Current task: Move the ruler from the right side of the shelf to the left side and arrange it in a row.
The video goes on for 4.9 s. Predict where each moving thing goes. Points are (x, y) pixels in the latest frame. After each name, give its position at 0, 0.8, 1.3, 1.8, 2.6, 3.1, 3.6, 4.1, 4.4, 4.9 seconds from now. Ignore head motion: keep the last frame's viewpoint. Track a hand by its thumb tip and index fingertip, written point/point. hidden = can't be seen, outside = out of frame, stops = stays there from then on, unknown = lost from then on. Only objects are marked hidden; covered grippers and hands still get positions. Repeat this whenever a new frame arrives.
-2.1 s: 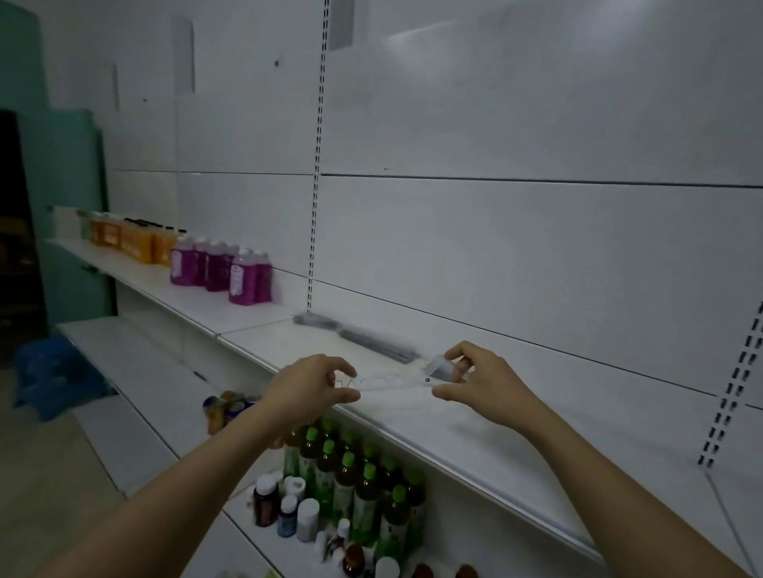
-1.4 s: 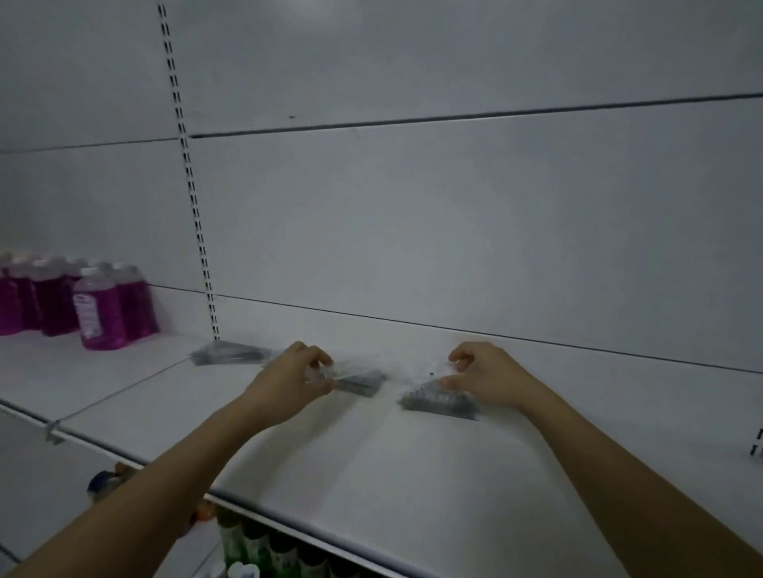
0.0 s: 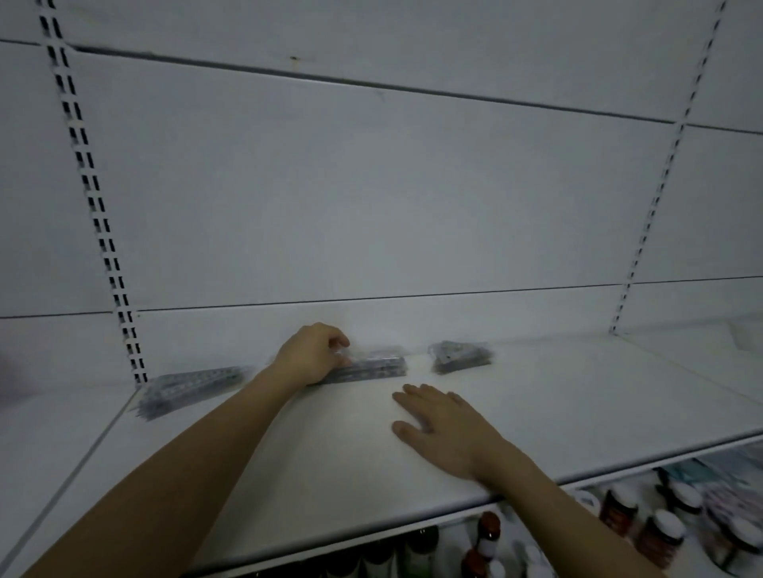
clear patterned straight ruler: hidden hidden hidden hidden (715, 332) (715, 332) (715, 332) (704, 337) (697, 340) (681, 342)
left hand: (349, 359)/(346, 343) (344, 367)/(348, 351) (344, 382)/(349, 353) (356, 379)/(354, 339) (706, 423)/(657, 398) outside outside (747, 339)/(752, 339) (741, 340)/(746, 338) (729, 335)/(708, 330)
right hand: (396, 420)/(395, 385) (396, 420)/(394, 387) (394, 421)/(394, 386) (394, 419)/(395, 387) (714, 418)/(697, 405) outside outside outside outside outside

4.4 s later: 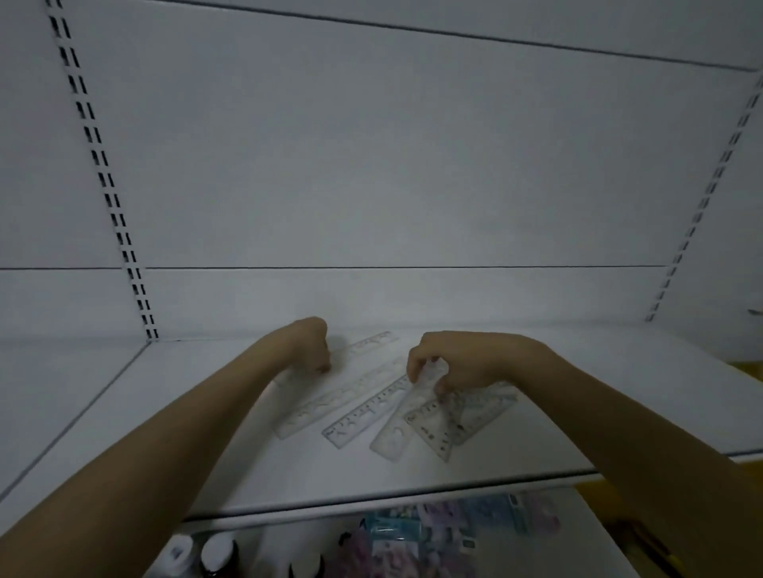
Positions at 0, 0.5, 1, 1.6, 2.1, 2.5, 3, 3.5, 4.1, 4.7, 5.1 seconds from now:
clear patterned straight ruler: (340, 354) (324, 356) (320, 335) (221, 341) outside outside outside outside outside hidden hidden
clear stencil ruler: (408, 411) (414, 351) (386, 318) (247, 306) outside outside outside outside outside outside outside
left hand: (325, 363)/(316, 361) (308, 355)/(312, 342) (299, 341)/(294, 331) (161, 358)/(189, 344) outside outside outside outside outside outside outside
right hand: (429, 392)/(409, 378) (421, 353)/(423, 347) (412, 332)/(417, 329) (271, 314)/(273, 310) outside outside outside outside outside outside outside

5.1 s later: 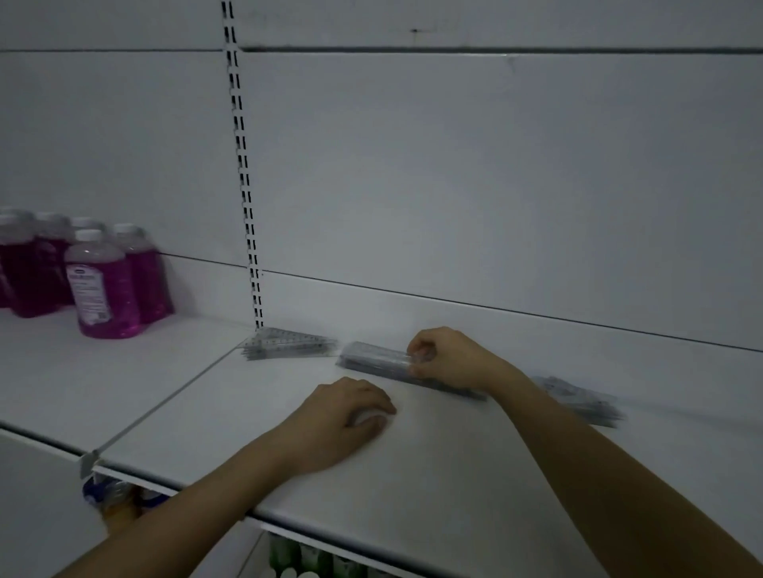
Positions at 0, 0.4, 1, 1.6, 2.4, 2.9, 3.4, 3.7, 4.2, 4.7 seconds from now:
left hand: (384, 419)/(394, 409) (378, 414)/(392, 405) (552, 473)/(545, 436) unknown
right hand: (410, 370)/(409, 355) (413, 369)/(412, 341) (612, 495)/(624, 473) unknown

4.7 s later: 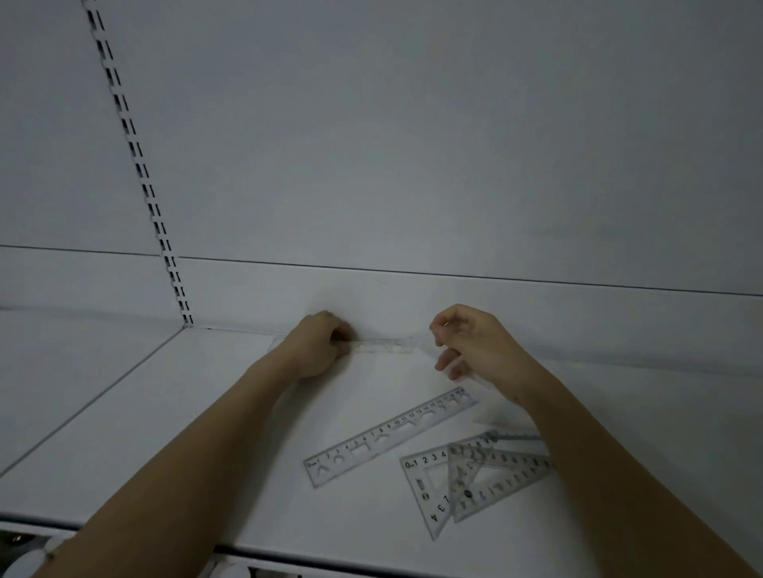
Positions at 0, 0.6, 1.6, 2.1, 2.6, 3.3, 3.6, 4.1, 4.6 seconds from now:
clear yellowish stencil ruler: (364, 347) (365, 351) outside outside outside outside outside outside outside
clear triangle ruler: (447, 355) (446, 353) outside outside outside outside outside stops
left hand: (345, 345)/(350, 338) (342, 351)/(354, 335) outside outside outside outside outside outside outside
right hand: (439, 333)/(433, 334) (448, 336)/(418, 327) outside outside outside outside outside outside outside

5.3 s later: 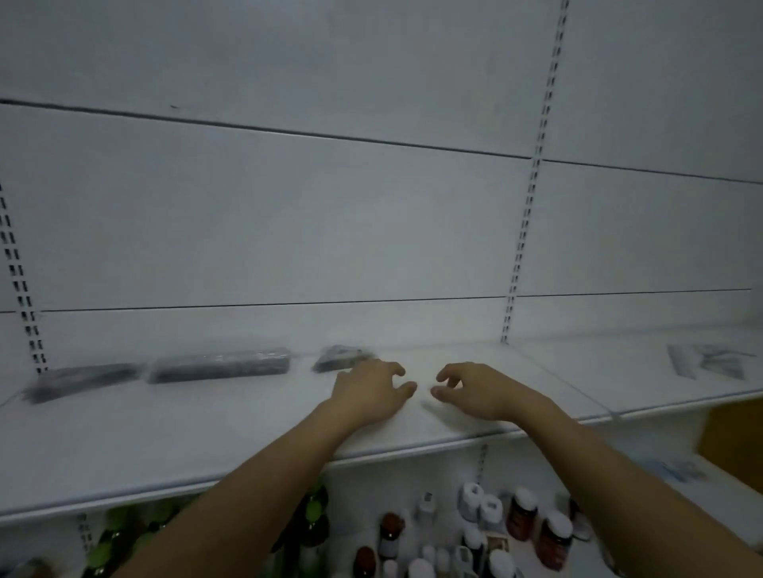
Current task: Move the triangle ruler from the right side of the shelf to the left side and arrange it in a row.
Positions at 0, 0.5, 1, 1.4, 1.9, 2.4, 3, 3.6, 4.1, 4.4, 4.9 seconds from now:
clear straight ruler with black numbers: (681, 361) (681, 361) (681, 361) (681, 361) (697, 363) (732, 375) (731, 364) (736, 358) (673, 404) (635, 472) (391, 461)
clear triangle ruler with a dot: hidden hidden (716, 350) (716, 350) (716, 350) (730, 354) (724, 351) (713, 336) (649, 359) (570, 378) (404, 386)
narrow triangle ruler with black numbers: hidden (736, 366) (736, 366) (736, 366) outside outside outside outside hidden hidden hidden
left hand: (417, 382)/(405, 370) (684, 407)/(645, 393) (719, 385)/(709, 372) (706, 366)/(691, 365) (703, 377)/(702, 379) (744, 396)/(730, 389) (716, 371)/(706, 367) (723, 370)/(692, 382) (634, 428)/(603, 414) (576, 494)/(535, 462) (323, 491)/(309, 457)
right hand: (429, 386)/(435, 378) (718, 404)/(709, 394) outside outside/(755, 358) (746, 373)/(726, 360) outside (753, 346)/(753, 347) (736, 334)/(722, 327) (674, 370)/(646, 348) (592, 390)/(561, 363) (418, 401)/(396, 366)

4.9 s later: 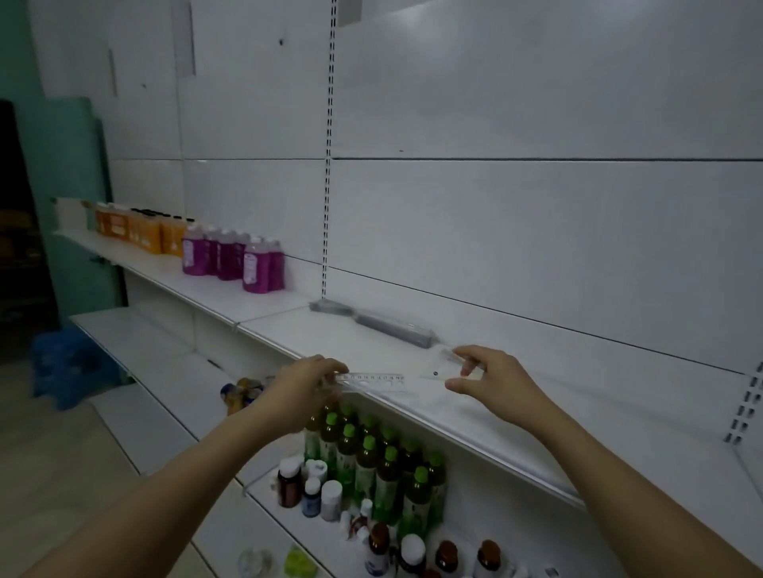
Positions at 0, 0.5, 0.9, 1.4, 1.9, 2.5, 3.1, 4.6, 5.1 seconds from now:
clear straight ruler with black numbers: (367, 380) (350, 318) (368, 300) (376, 304) (316, 279) (316, 279) (316, 279) hidden hidden
clear triangle ruler with a dot: (445, 367) (410, 317) (423, 312) (417, 306) (355, 283) (317, 299) (306, 290) hidden hidden
left hand: (344, 386)/(351, 367) (336, 331)/(341, 318) (367, 309)/(374, 302) (389, 318)/(400, 310) (341, 316)/(352, 311) (321, 321)/(333, 320) (336, 316)/(343, 315) outside unknown
right hand: (445, 382)/(451, 353) (409, 325)/(419, 315) (421, 319)/(434, 310) (419, 313)/(433, 306) (359, 288)/(370, 282) (319, 303)/(330, 300) (342, 282)/(348, 280) unknown

